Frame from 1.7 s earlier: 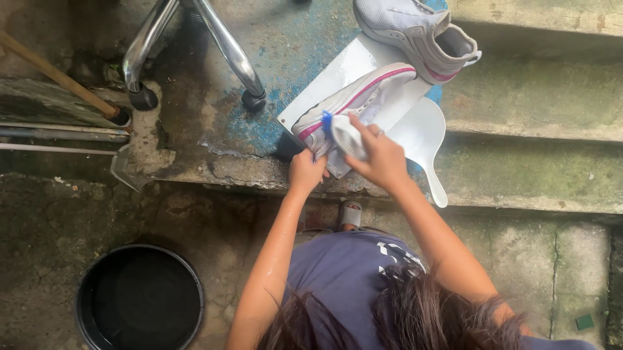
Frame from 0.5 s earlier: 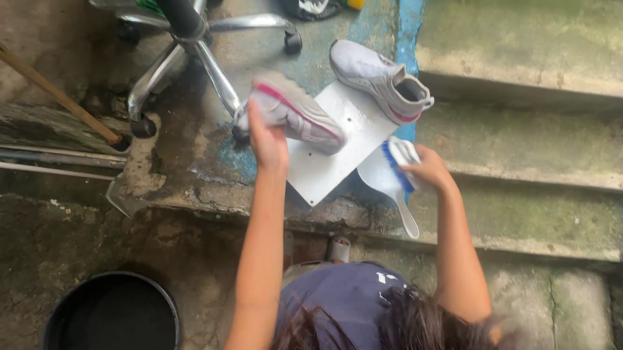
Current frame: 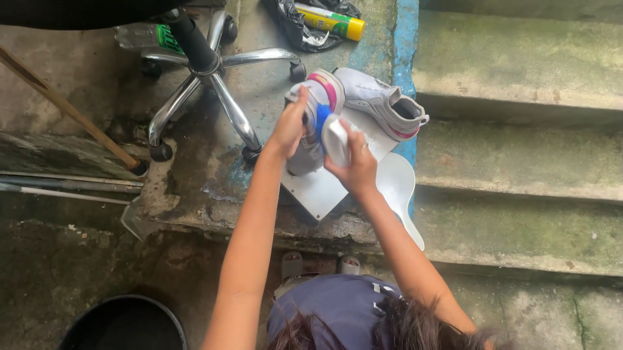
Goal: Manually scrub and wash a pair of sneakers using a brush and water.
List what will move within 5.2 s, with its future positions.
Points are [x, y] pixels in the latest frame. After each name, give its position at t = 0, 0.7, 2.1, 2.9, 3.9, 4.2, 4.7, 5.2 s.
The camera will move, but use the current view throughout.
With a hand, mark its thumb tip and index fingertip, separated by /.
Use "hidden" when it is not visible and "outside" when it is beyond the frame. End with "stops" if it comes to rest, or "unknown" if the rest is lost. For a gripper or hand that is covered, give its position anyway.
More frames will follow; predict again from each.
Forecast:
white sneaker with pink stripe: [311, 122] [326, 117] [323, 112] [327, 116] [324, 141] [339, 138] [343, 142] [337, 136]
white scrub brush with blue bristles: [332, 136] [336, 124] [364, 112] [365, 139] [390, 176] [408, 144] [386, 149] [373, 145]
left hand: [301, 88]/[324, 95] [289, 88]/[340, 94] [262, 92]/[321, 86] [280, 93]/[324, 90] [320, 149]/[333, 143] [333, 135]/[371, 136] [343, 144]/[387, 153] [325, 139]/[368, 146]
right hand: [329, 157]/[346, 121] [334, 153]/[350, 115] [346, 140]/[368, 108] [353, 168]/[366, 134] [381, 184]/[392, 178] [410, 170]/[429, 142] [387, 196]/[388, 160] [377, 193]/[377, 162]

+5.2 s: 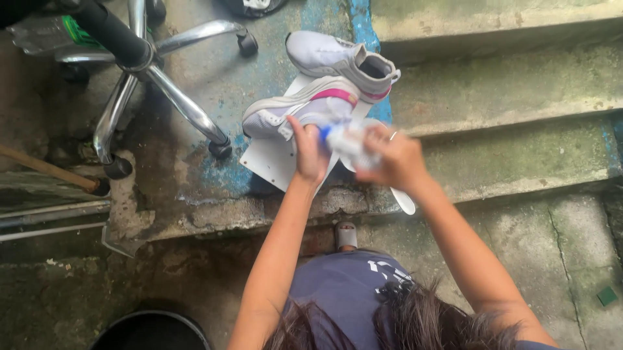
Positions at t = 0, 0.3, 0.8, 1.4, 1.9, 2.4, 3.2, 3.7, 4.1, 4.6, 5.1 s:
white sneaker with pink stripe: [302, 111] [296, 114] [285, 119] [254, 128] [288, 118] [336, 110] [334, 104] [311, 86] [291, 98] [292, 106] [289, 100]
white scrub brush with blue bristles: [349, 142] [343, 136] [344, 153] [395, 134] [395, 134] [395, 134] [395, 134] [395, 134] [395, 134] [395, 134] [333, 90]
white plastic water dipper: [387, 175] [387, 175] [387, 175] [387, 175] [404, 141] [525, 66] outside [474, 129] [388, 152] [361, 158] [361, 158]
left hand: [289, 117]/[340, 115] [279, 124]/[327, 109] [255, 127]/[298, 109] [238, 128]/[252, 112] [281, 116]/[297, 105] [315, 97]/[342, 81] [314, 76]/[355, 59] [261, 72]/[307, 61] [233, 80]/[285, 67] [237, 95]/[284, 80] [243, 98]/[285, 75]
right hand: [359, 169]/[354, 136] [349, 159]/[352, 127] [347, 173]/[349, 138] [372, 143]/[390, 125] [410, 184]/[415, 186] [487, 137]/[505, 126] [466, 77]/[495, 62] [485, 176]/[485, 170] [388, 188]/[393, 186] [331, 156]/[324, 141] [340, 91]/[358, 83]

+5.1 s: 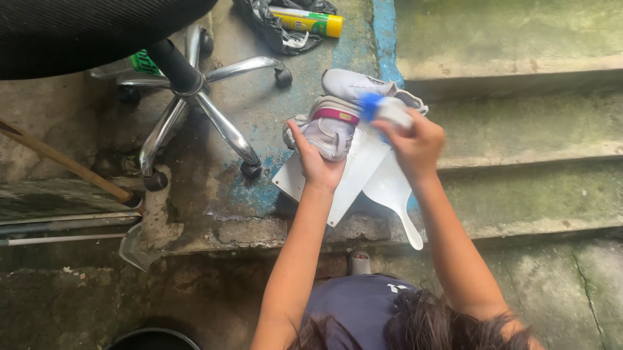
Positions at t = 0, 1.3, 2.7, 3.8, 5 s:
white sneaker with pink stripe: [326, 127] [311, 127] [297, 125] [315, 129] [309, 166]
white scrub brush with blue bristles: [386, 112] [358, 131] [335, 131] [357, 132] [366, 170]
left hand: [288, 124]/[324, 107] [276, 127]/[310, 109] [247, 131]/[297, 107] [265, 129]/[318, 111] [322, 168]/[348, 168]
right hand: [376, 120]/[390, 115] [346, 150]/[357, 142] [333, 144]/[340, 139] [357, 147]/[356, 148] [362, 185]/[367, 183]

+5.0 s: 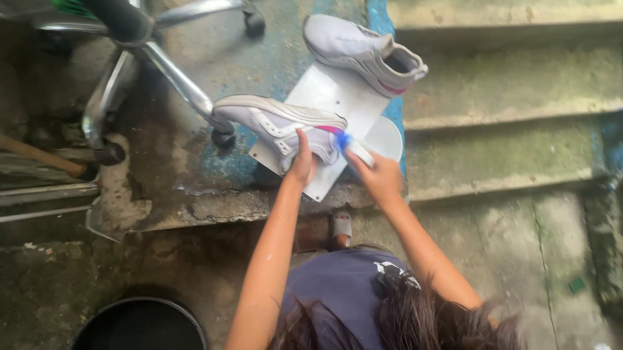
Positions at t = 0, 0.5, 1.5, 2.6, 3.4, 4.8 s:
white sneaker with pink stripe: [282, 126] [287, 131] [283, 133] [288, 139] [285, 138] [279, 150]
white scrub brush with blue bristles: [354, 149] [335, 156] [346, 135] [353, 141] [361, 166] [351, 144]
left hand: [298, 130]/[328, 128] [300, 135]/[332, 138] [296, 135]/[329, 136] [298, 140]/[327, 143] [286, 141]/[310, 132] [291, 151]/[293, 148]
right hand: [345, 157]/[350, 151] [330, 165]/[339, 161] [342, 149]/[349, 147] [346, 154]/[353, 147] [357, 173]/[364, 171] [349, 147]/[353, 151]

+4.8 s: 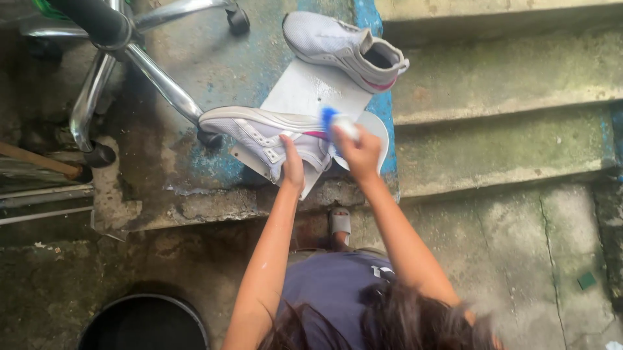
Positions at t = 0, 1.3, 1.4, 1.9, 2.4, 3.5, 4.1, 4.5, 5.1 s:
white sneaker with pink stripe: [271, 138] [269, 129] [270, 127] [274, 129] [304, 120] [299, 139] [293, 125] [283, 123] [272, 115]
white scrub brush with blue bristles: [339, 127] [351, 70] [335, 63] [301, 87] [301, 87] [301, 87] [301, 87] [301, 87] [278, 138]
white plastic water dipper: [372, 136] [372, 136] [372, 136] [368, 142] [405, 137] [297, 109] [369, 147] [330, 142] [330, 142]
left hand: [282, 138]/[286, 135] [278, 133]/[289, 124] [254, 142]/[274, 121] [244, 136]/[262, 118] [275, 113]/[303, 107] [260, 120]/[295, 108] [264, 123]/[283, 110] [254, 124]/[273, 107] [256, 119]/[275, 103]
right hand: [338, 131]/[343, 135] [346, 93]/[355, 81] [327, 85]/[331, 73] [372, 185]/[399, 169] [414, 190]/[415, 191] [367, 158]/[375, 152] [382, 192]/[380, 187] [377, 145]/[382, 135] [331, 127]/[336, 129]

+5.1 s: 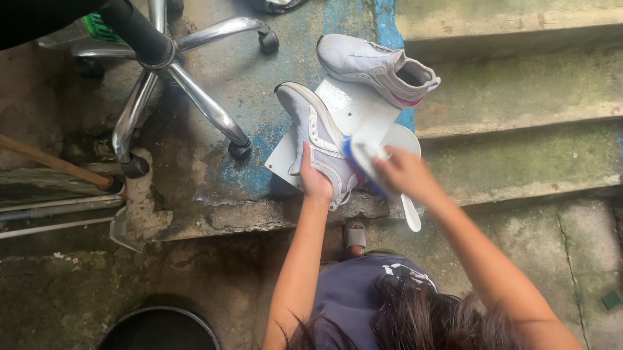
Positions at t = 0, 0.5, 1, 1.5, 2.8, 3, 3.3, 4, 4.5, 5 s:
white sneaker with pink stripe: [319, 141] [317, 132] [317, 140] [322, 141] [327, 144] [329, 148] [330, 148] [331, 144] [339, 157] [345, 161]
white scrub brush with blue bristles: [366, 161] [347, 147] [375, 163] [356, 158] [371, 181] [380, 144] [377, 180] [369, 150] [388, 102] [386, 133]
left hand: [306, 144]/[321, 130] [298, 142]/[316, 124] [298, 146]/[318, 129] [291, 125]/[316, 123] [304, 123]/[328, 128] [306, 134]/[327, 140] [305, 130]/[327, 136] [306, 132]/[330, 136] [316, 140]/[332, 141] [326, 149]/[334, 154]
right hand: [379, 153]/[381, 155] [356, 147]/[368, 146] [379, 153]/[388, 152] [371, 155]/[375, 132] [386, 181]/[378, 153] [390, 166]/[380, 147] [378, 189]/[366, 159] [381, 185]/[374, 157] [386, 139]/[391, 108] [377, 149]/[391, 117]

